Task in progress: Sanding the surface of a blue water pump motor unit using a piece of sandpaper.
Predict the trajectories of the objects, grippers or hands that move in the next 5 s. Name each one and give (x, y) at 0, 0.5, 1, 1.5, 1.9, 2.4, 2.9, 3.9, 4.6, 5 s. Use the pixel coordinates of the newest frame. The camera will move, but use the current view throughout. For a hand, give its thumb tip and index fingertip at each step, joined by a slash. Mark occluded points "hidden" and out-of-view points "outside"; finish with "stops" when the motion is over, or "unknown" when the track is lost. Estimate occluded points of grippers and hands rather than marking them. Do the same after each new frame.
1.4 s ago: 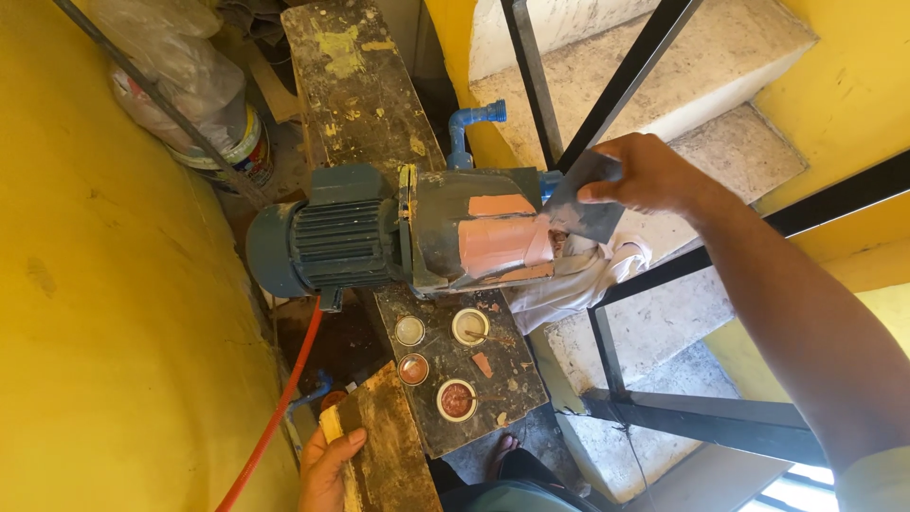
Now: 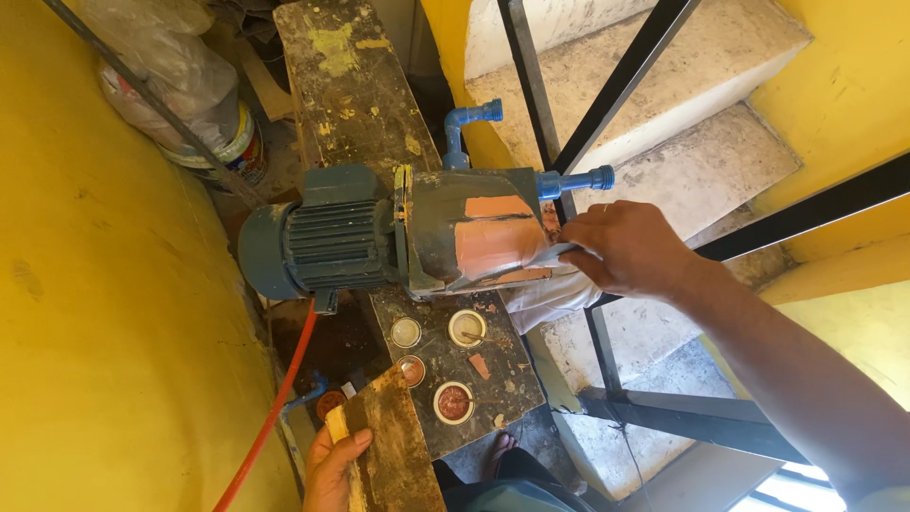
wide scraper with wooden grip: (384, 449) (383, 455) (385, 452) (383, 454) (380, 453) (384, 452) (383, 455) (419, 434) (460, 403) (503, 397)
dark flat putty spreader: (552, 252) (568, 210) (566, 252) (557, 241) (580, 196) (553, 249) (559, 230) (572, 247) (596, 209) (570, 361)
left hand: (360, 434)/(366, 415) (358, 441)/(362, 420) (362, 437)/(367, 413) (361, 439)/(364, 417) (359, 440)/(363, 418) (363, 437)/(368, 413) (360, 441)/(366, 418) (397, 419)/(403, 398) (438, 378)/(444, 356) (488, 368)/(500, 344)
right hand: (563, 260)/(562, 246) (570, 216)/(573, 198) (583, 256)/(583, 242) (566, 241)/(573, 225) (584, 205)/(586, 186) (565, 258)/(569, 241) (565, 232)/(564, 214) (575, 252)/(571, 235) (589, 220)/(588, 194) (571, 342)/(549, 326)

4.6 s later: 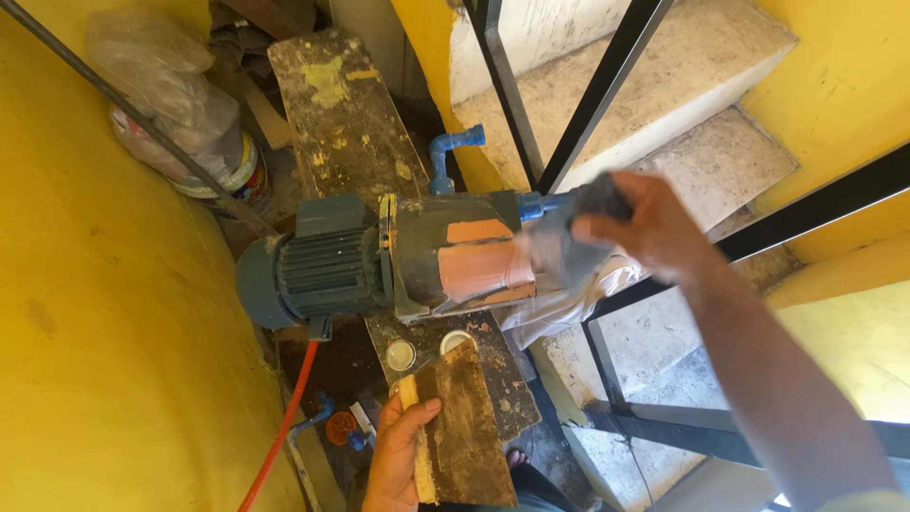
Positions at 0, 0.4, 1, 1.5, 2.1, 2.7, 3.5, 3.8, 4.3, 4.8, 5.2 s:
wide scraper with wooden grip: (455, 427) (498, 420) (441, 404) (403, 433) (383, 450) (403, 441) (412, 445) (411, 444) (501, 430) (442, 413) (422, 429)
dark flat putty spreader: (580, 230) (563, 382) (561, 255) (545, 250) (538, 261) (547, 263) (550, 270) (555, 285) (569, 406) (554, 276) (541, 259)
left hand: (433, 402)/(439, 379) (481, 391)/(494, 366) (418, 387)/(426, 364) (377, 421)/(380, 397) (360, 441)/(360, 420) (381, 430)/(379, 406) (391, 431)/(390, 404) (384, 427)/(383, 408) (489, 405)/(503, 375) (416, 391)/(422, 376) (395, 410)/(398, 393)
right hand: (573, 242)/(572, 216) (562, 363)/(541, 346) (565, 252)/(572, 237) (564, 265)/(548, 245) (556, 285)/(532, 267) (566, 292)/(546, 267) (552, 298)/(538, 282) (572, 317)/(562, 295) (566, 401)/(546, 364) (572, 283)/(573, 274) (553, 259)/(550, 246)

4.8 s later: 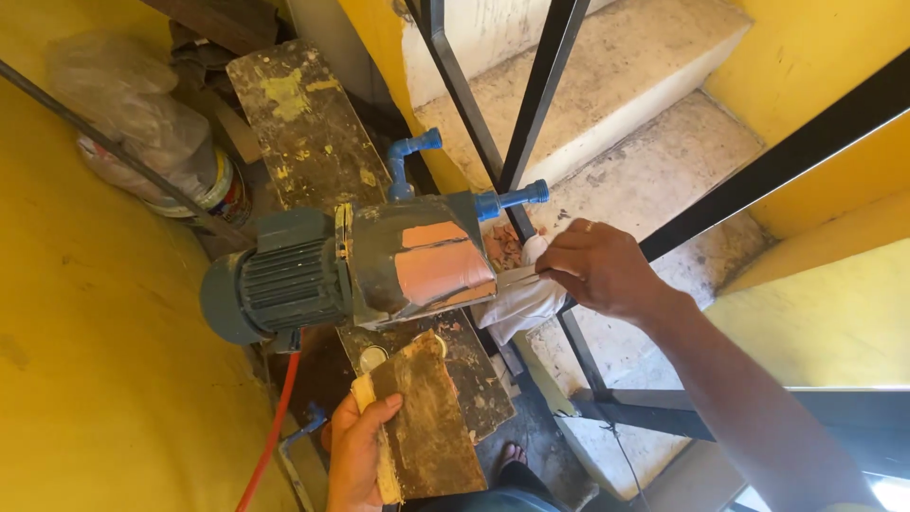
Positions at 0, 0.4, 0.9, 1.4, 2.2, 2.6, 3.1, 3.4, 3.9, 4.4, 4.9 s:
wide scraper with wooden grip: (419, 418) (403, 434) (395, 442) (393, 439) (494, 427) (516, 454) (482, 446) (464, 427) (473, 384) (499, 411) (505, 448)
dark flat putty spreader: (523, 273) (511, 256) (520, 218) (544, 225) (600, 404) (561, 392) (569, 408) (548, 413) (558, 409) (572, 373) (607, 394)
left hand: (392, 398)/(398, 383) (375, 418)/(379, 400) (370, 429)/(375, 414) (368, 426)/(373, 410) (467, 413)/(478, 389) (493, 438)/(494, 404) (468, 425)/(481, 396) (465, 409)/(484, 384) (462, 378)/(458, 345) (482, 404)/(480, 367) (495, 429)/(500, 387)
right hand: (541, 279)/(542, 270) (523, 255)/(519, 242) (516, 226)/(507, 189) (546, 233)/(547, 215) (584, 400)/(603, 390) (570, 428)/(559, 419) (587, 401)/(564, 380) (551, 410)/(540, 385) (553, 466)/(535, 425) (558, 428)/(545, 383) (622, 382)/(599, 357)

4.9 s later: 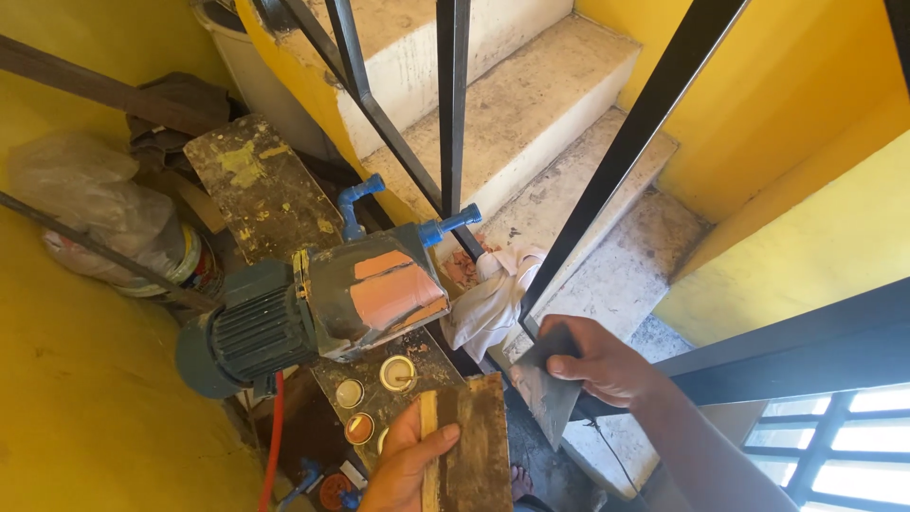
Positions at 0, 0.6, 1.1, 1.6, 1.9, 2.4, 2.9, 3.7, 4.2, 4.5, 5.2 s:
wide scraper with wooden grip: (466, 448) (471, 439) (448, 410) (445, 443) (470, 463) (483, 481) (462, 478) (460, 508) (464, 505) (469, 493) (483, 423)
dark flat putty spreader: (547, 380) (536, 382) (530, 368) (541, 366) (522, 404) (513, 399) (525, 412) (491, 383) (505, 377) (533, 367) (517, 375)
left hand: (454, 431)/(458, 394) (459, 420)/(463, 384) (446, 429)/(436, 399) (426, 442)/(410, 410) (447, 458)/(441, 431) (459, 472)/(454, 444) (445, 468)/(442, 445) (441, 506)/(424, 480) (443, 503)/(430, 480) (447, 491)/(432, 465) (525, 447)/(512, 406)
right hand: (554, 365)/(540, 349) (531, 370)/(521, 353) (550, 363)/(534, 352) (558, 379)/(550, 349) (557, 428)/(537, 399) (534, 430)/(507, 408) (532, 397)/(524, 390) (491, 367)/(483, 362) (505, 363)/(499, 351) (543, 365)/(541, 352) (521, 409)/(511, 372)

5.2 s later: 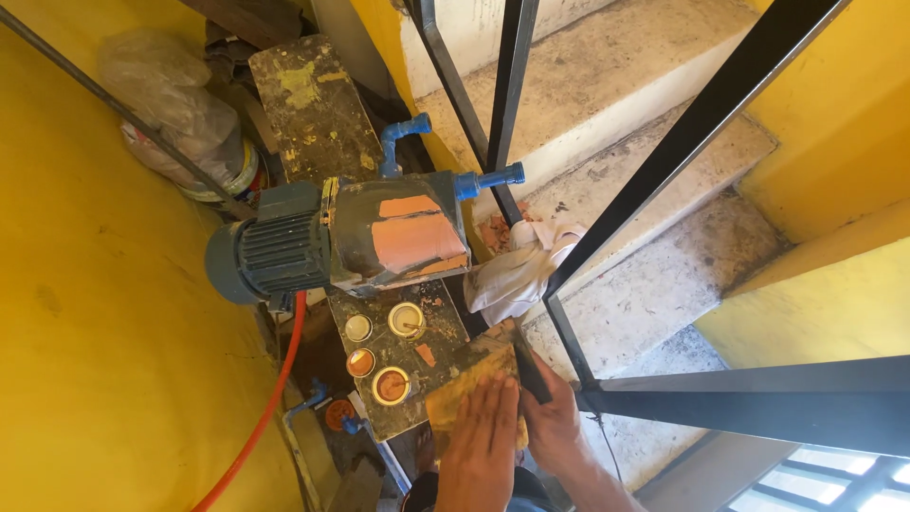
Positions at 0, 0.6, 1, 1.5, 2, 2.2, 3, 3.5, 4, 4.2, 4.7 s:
wide scraper with wooden grip: (472, 391) (479, 390) (479, 382) (471, 381) (461, 393) (448, 390) (434, 384) (411, 379) (446, 440) (424, 422) (417, 387)
dark flat putty spreader: (520, 356) (510, 345) (503, 341) (523, 357) (522, 348) (529, 353) (523, 373) (547, 365) (499, 387) (504, 393) (510, 383)
left hand: (509, 424)/(505, 382) (515, 422)/(512, 378) (512, 414)/(507, 369) (507, 406)/(498, 357) (497, 422)/(498, 372) (485, 427)/(490, 376) (473, 419)/(485, 371) (401, 402)/(400, 356) (429, 420)/(451, 376) (408, 408)/(423, 359) (393, 376)/(390, 337)
right hand: (517, 389)/(515, 352) (512, 381)/(508, 345) (504, 389)/(516, 350) (510, 374)/(507, 341) (519, 372)/(518, 337) (524, 370)/(515, 336) (516, 379)/(498, 346) (548, 367)/(541, 347) (507, 387)/(490, 360) (504, 383)/(498, 357) (515, 416)/(514, 394)

